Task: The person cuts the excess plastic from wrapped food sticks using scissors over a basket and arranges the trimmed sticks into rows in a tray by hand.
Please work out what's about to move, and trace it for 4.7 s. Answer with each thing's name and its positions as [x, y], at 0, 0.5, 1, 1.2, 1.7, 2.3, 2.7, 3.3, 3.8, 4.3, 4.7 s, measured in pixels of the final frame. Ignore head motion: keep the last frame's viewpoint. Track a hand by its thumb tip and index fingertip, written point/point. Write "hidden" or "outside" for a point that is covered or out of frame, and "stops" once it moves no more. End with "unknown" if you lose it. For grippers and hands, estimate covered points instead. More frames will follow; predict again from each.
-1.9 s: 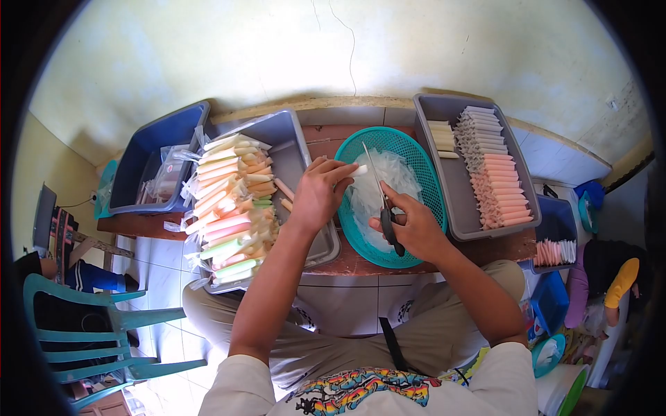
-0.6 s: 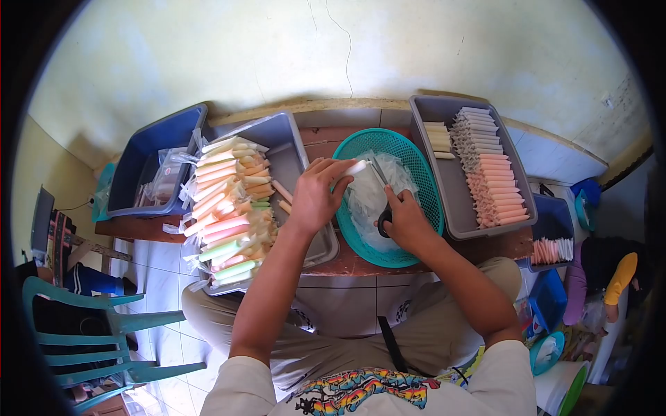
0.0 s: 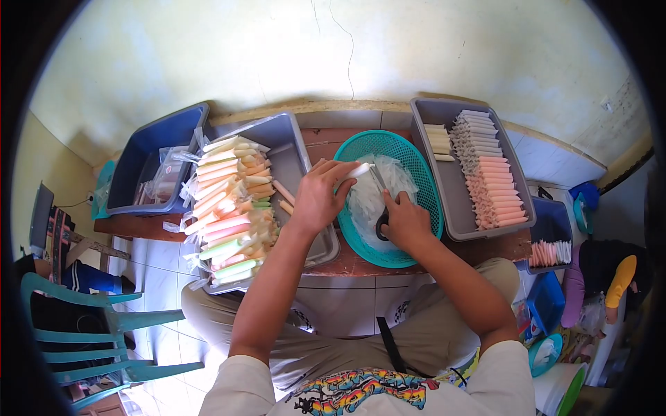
black-handled scissors: [384, 200] [384, 201] [394, 216] stops
wrapped white food stick: [355, 172] [361, 162] [440, 136] [454, 138] [450, 139] [442, 147] stops
left hand: [352, 182]/[359, 162] [361, 176]/[362, 151] [442, 139]/[435, 112] [452, 134]/[447, 115] [440, 140]/[440, 134] [431, 139]/[428, 141] [431, 143]/[429, 145] [431, 143]/[429, 145] [431, 147]/[427, 149] stops
right hand: [386, 227]/[388, 192] [385, 225]/[390, 190] [443, 161]/[446, 146] [461, 156]/[463, 146] [462, 142]/[459, 138] [447, 149]/[444, 152] [450, 149]/[447, 150] stops

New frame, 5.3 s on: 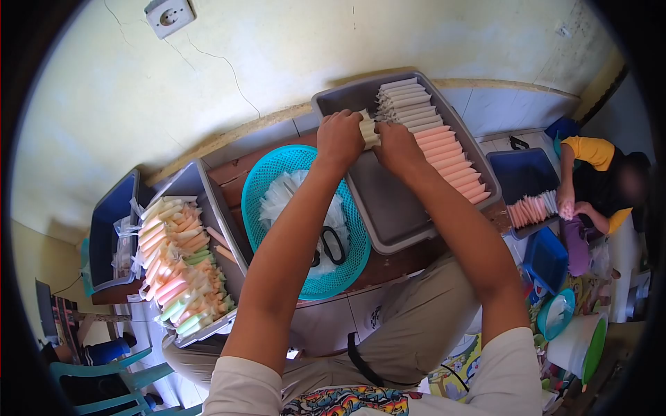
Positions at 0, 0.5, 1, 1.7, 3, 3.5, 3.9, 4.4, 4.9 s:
wrapped white food stick: [368, 137] [347, 147] hidden hidden hidden hidden hidden hidden hidden
wrapped white food stick: hidden hidden hidden hidden [151, 215] [140, 215] [140, 223] [169, 214] [247, 189]
left hand: [354, 128]/[360, 119] [317, 160]/[319, 146] [233, 224]/[227, 211] [138, 231]/[136, 221] [145, 224]/[149, 216] [137, 223]/[136, 213] [139, 227]/[132, 218] [171, 222]/[141, 204] [248, 198]/[245, 182]
right hand: [382, 140]/[381, 133] [358, 154]/[361, 133] [268, 231]/[261, 208] [153, 238]/[146, 225] [152, 214]/[151, 207] [147, 214]/[145, 207] [146, 225]/[142, 213] [189, 223]/[186, 204] [251, 206]/[252, 184]

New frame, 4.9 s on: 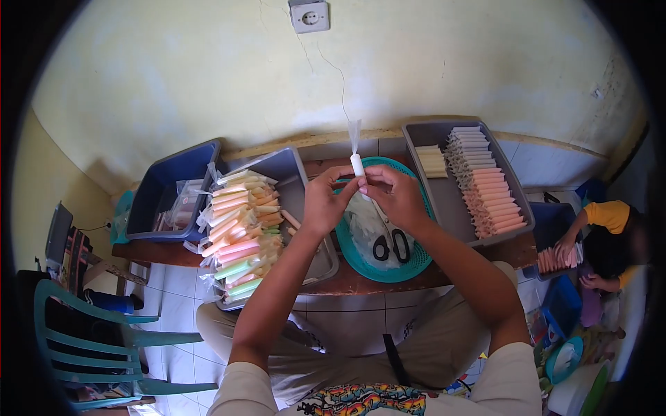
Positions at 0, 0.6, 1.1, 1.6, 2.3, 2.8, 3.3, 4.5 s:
wrapped white food stick: [359, 175] [362, 180] [357, 189] [355, 191] [346, 187] [346, 188] [339, 184] [350, 193]
left hand: [359, 181]/[357, 169] [361, 192]/[361, 176] [353, 200]/[355, 182] [351, 203]/[353, 185] [344, 198]/[341, 183] [344, 198]/[342, 184] [337, 193]/[335, 179] [345, 204]/[347, 189]
right hand: [361, 188]/[363, 172] [368, 177]/[370, 172] [372, 173]/[372, 175] [384, 166]/[382, 168] [381, 216]/[392, 194] [382, 248]/[391, 215] [388, 247]/[390, 208] [368, 241]/[379, 195]

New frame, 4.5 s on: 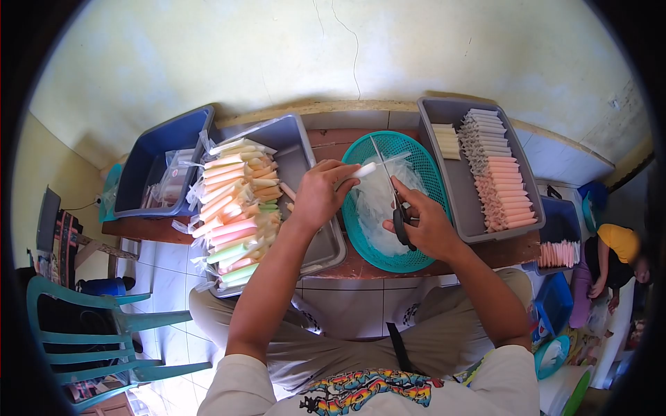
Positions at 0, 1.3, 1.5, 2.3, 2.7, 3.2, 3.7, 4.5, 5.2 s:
wrapped white food stick: [362, 171] [360, 172] [359, 170] [361, 167] [361, 167] [400, 144] [459, 135] [455, 155] [453, 159]
left hand: [355, 182]/[358, 166] [353, 183]/[355, 167] [351, 180]/[354, 164] [355, 177]/[359, 158] [356, 177]/[361, 156] [399, 159]/[395, 132] [462, 138]/[453, 124] [453, 155]/[443, 155] [444, 168]/[434, 162]
right hand: [381, 227]/[394, 176] [382, 226]/[394, 183] [384, 221]/[399, 181] [389, 231]/[391, 193] [386, 233]/[390, 194] [415, 179]/[418, 159] [467, 151]/[469, 144] [463, 153]/[459, 152] [457, 156]/[454, 158]

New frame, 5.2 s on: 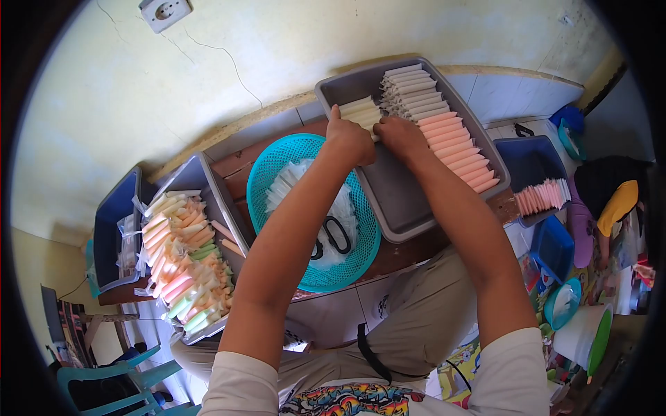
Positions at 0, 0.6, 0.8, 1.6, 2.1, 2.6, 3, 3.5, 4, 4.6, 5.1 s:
wrapped white food stick: hidden hidden hidden hidden hidden hidden hidden [156, 254] [156, 252] [153, 247] [149, 231]
left hand: [363, 153]/[353, 149] [362, 157]/[353, 151] [360, 155]/[356, 151] [359, 146]/[363, 137] [304, 172]/[300, 154] [188, 228]/[179, 213] [150, 252]/[147, 244] [148, 266]/[147, 257] [149, 264]/[144, 256] [142, 255]/[135, 250] [150, 240]/[137, 229]
right hand: [382, 131]/[381, 134] [383, 130]/[383, 133] [381, 129]/[381, 131] [390, 121]/[384, 112] [327, 158]/[322, 141] [226, 228]/[213, 217] [167, 253]/[156, 240] [168, 242]/[161, 238] [171, 243]/[166, 237] [171, 239]/[166, 231] [159, 241]/[159, 229]

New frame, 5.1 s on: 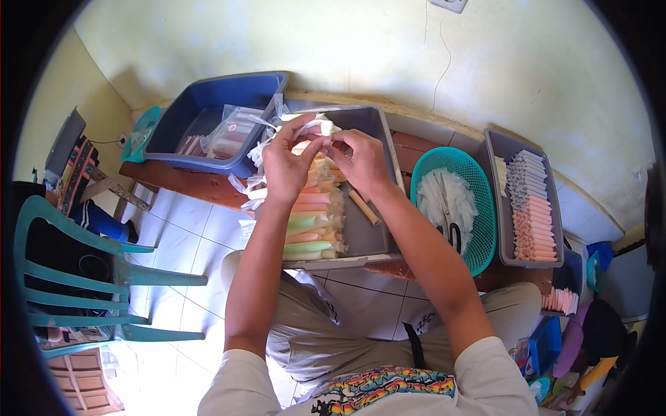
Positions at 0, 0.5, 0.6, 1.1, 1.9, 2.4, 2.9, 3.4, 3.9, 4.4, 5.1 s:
black-handled scissors: [447, 216] [447, 216] [447, 216] [447, 216] [447, 216] [447, 216] [448, 220] [454, 216] [469, 217] [463, 215] [459, 213]
wrapped white food stick: [326, 132] [381, 148] [394, 148] [447, 180] [441, 188] [436, 188] [432, 185] [430, 182] [424, 176] [425, 182] [427, 185]
left hand: [326, 140]/[315, 120] [375, 161]/[378, 145] [387, 164]/[390, 148] [437, 188]/[448, 170] [426, 198]/[440, 181] [422, 198]/[435, 180] [419, 196]/[429, 179] [417, 193]/[425, 177] [413, 187]/[419, 172] [413, 191]/[421, 175] [415, 194]/[424, 179]
right hand: [325, 148]/[332, 139] [374, 168]/[378, 158] [391, 170]/[393, 163] [466, 178]/[464, 169] [467, 181]/[460, 180] [474, 180]/[465, 178] [442, 234]/[452, 212] [448, 237]/[458, 208] [467, 246]/[470, 208] [455, 248]/[463, 202] [451, 243]/[458, 201]

